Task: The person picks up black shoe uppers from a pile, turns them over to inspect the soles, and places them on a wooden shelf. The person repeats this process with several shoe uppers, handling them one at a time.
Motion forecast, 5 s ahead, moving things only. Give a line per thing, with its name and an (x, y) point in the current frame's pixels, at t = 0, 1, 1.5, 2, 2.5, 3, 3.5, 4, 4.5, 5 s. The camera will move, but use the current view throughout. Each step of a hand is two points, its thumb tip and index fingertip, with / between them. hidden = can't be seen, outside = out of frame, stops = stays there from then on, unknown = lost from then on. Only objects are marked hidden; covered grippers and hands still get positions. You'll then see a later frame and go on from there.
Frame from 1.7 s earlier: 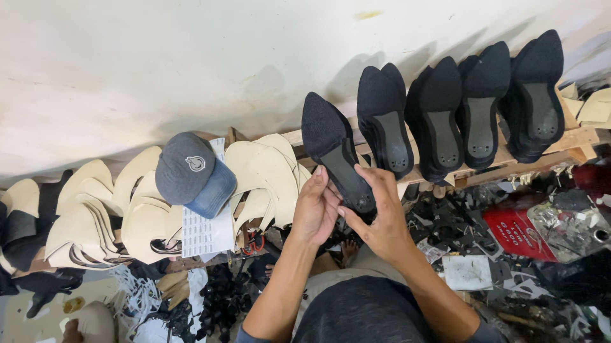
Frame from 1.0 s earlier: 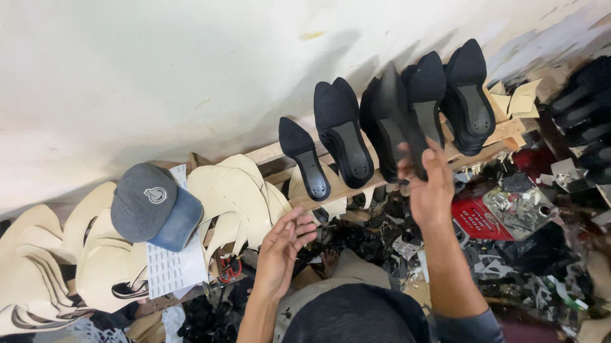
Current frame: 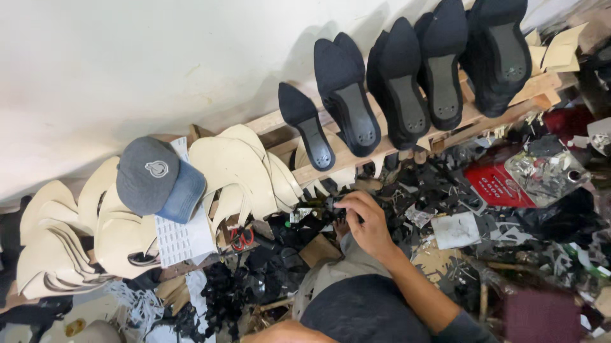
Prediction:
bunch of black shoe soles: hidden hidden hidden hidden hidden (384, 164) (391, 160) (366, 162) (377, 179) (359, 224)
left hand: outside/(336, 333) outside outside (340, 256)/(342, 248) (362, 208)/(361, 195) (355, 183)/(347, 175) (356, 180)/(342, 172) (357, 222)/(357, 216) (332, 229)/(331, 224) (346, 213)/(346, 208)
right hand: (350, 210)/(340, 204) (351, 325)/(342, 310) (353, 323)/(345, 310) (373, 250)/(368, 243) (386, 186)/(387, 177) (378, 167)/(388, 155) (381, 169)/(396, 156) (360, 174)/(369, 165) (367, 188)/(372, 179) (359, 236)/(370, 217)

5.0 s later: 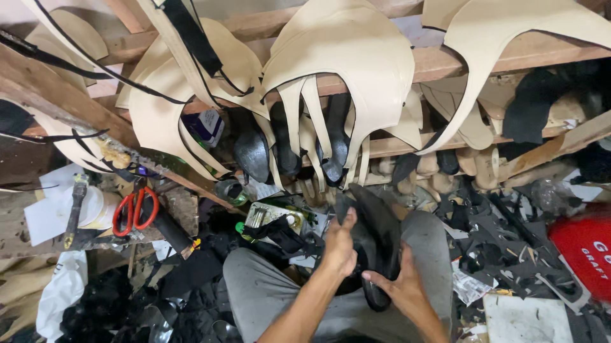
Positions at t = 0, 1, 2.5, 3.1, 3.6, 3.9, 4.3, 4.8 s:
bunch of black shoe soles: (372, 243) (379, 256) (338, 279) (368, 263) (377, 264) (396, 254) (472, 226) outside
black pointed shoe sole: (249, 148) (249, 148) (249, 148) (248, 133) (251, 138) (243, 146) (239, 145) (244, 150)
left hand: (352, 210)/(354, 206) (338, 148)/(323, 131) (325, 262)/(335, 265) (261, 149)/(225, 128) (270, 152)/(257, 121) (248, 137)/(248, 120) (242, 130)/(247, 120) (235, 127)/(245, 118)
right hand: (367, 268)/(398, 237) (366, 291)/(386, 256) (367, 304)/(370, 251) (361, 306)/(357, 273) (365, 301)/(367, 268) (381, 280)/(383, 256) (440, 256)/(448, 220) outside

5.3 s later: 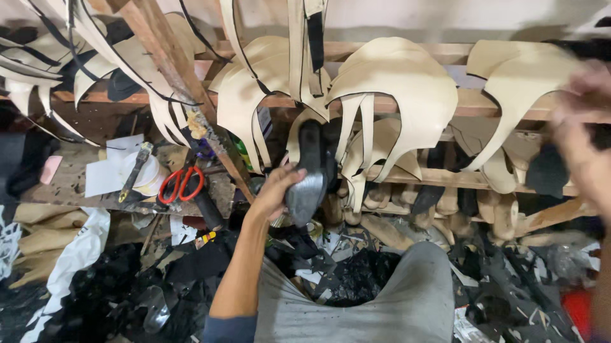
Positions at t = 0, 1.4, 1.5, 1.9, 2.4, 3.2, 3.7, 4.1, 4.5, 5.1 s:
black pointed shoe sole: (307, 173) (389, 257) (389, 254) (417, 225) (428, 119) hidden hidden hidden hidden hidden
black pointed shoe sole: (330, 152) (311, 190) (313, 202) (321, 211) (326, 155) outside outside stops
left hand: (308, 173)/(311, 164) (318, 180)/(320, 178) (313, 190)/(320, 190) (304, 208)/(323, 203) (292, 121)/(314, 117) outside unknown
right hand: (495, 176)/(513, 129) (378, 299)/(400, 268) (377, 299)/(399, 266) (383, 268)/(401, 250) (376, 210)/(417, 157) unknown

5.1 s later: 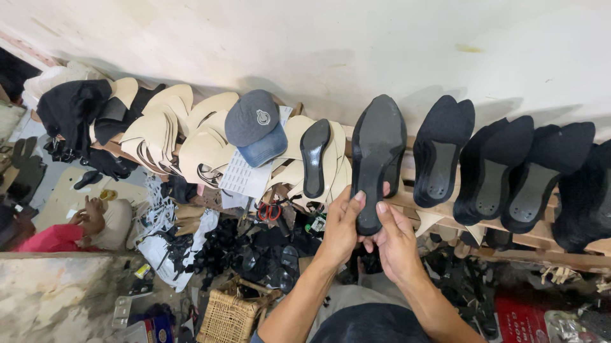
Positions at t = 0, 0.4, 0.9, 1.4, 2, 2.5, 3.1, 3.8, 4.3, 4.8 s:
black pointed shoe sole: (375, 162) (337, 151) (358, 152) (398, 163) (517, 168) (551, 171) (548, 163) stops
black pointed shoe sole: (314, 157) (314, 157) (314, 157) (314, 157) (312, 157) (315, 151) (361, 161) (385, 181) (377, 184) (393, 187)
left hand: (364, 192)/(379, 184) (320, 164)/(361, 156) (342, 161)/(386, 163) (370, 187)/(391, 188) (310, 178)/(301, 165) (314, 173)/(302, 159) (335, 167)/(364, 163) (361, 187)/(388, 191) (355, 192)/(374, 197) (368, 193)/(386, 199)
right hand: (386, 204)/(366, 208) (367, 217)/(369, 191) (385, 219)/(374, 217) (403, 226)/(398, 214) (487, 227)/(485, 218) (519, 226)/(558, 219) (409, 196)/(400, 185) (397, 174)/(384, 184) (382, 191)/(375, 196) (393, 189)/(389, 199)

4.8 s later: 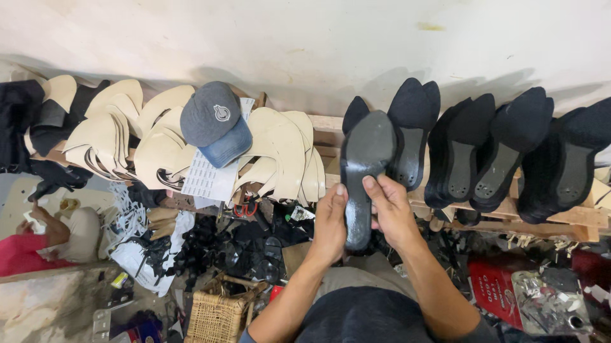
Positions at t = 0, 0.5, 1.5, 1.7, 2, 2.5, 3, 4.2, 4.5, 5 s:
black pointed shoe sole: (363, 177) (373, 177) (382, 175) (372, 163) (352, 147) (329, 150) (326, 152) (476, 146) (516, 147) (513, 145)
left hand: (338, 188)/(357, 191) (359, 190)/(373, 184) (370, 195)/(378, 183) (360, 187)/(366, 173) (345, 175)/(341, 155) (335, 160)/(355, 151) (327, 158)/(350, 155) (389, 212)/(399, 198) (377, 214)/(387, 204) (356, 228)/(365, 220)
right hand: (363, 181)/(360, 190) (390, 167)/(368, 173) (410, 155)/(395, 172) (371, 178)/(360, 171) (352, 199)/(356, 165) (349, 211)/(360, 176) (351, 213)/(350, 204) (457, 184)/(495, 168) (482, 191)/(507, 183) (465, 206)/(506, 202)

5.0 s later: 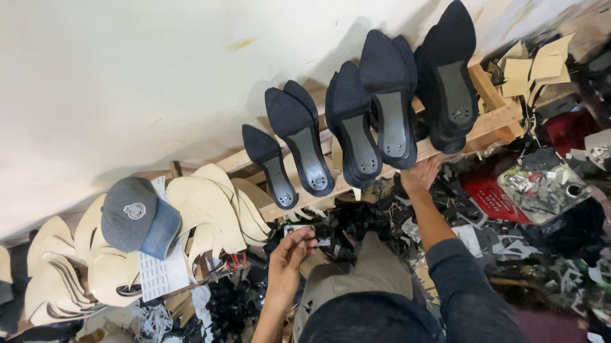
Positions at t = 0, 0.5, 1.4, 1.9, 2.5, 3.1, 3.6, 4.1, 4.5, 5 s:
black pointed shoe sole: hidden hidden (399, 231) (330, 208) (301, 197) (243, 193) (260, 196) (243, 177) (403, 69) (519, 25)
left hand: (302, 242)/(308, 228) (299, 245)/(304, 232) (333, 248)/(343, 239) (315, 214)/(320, 205) (306, 223)/(299, 201) (237, 211)/(272, 196) (267, 220)/(280, 203) (264, 255)/(268, 239) (301, 279)/(303, 267) (327, 266)/(330, 255)
right hand: (400, 155)/(430, 133) (403, 139)/(423, 123) (403, 262)/(411, 232) (369, 216)/(350, 214) (330, 203)/(315, 202) (315, 225)/(296, 224) (286, 254)/(275, 216) (269, 224)/(261, 190) (396, 136)/(411, 101) (489, 93)/(530, 58)

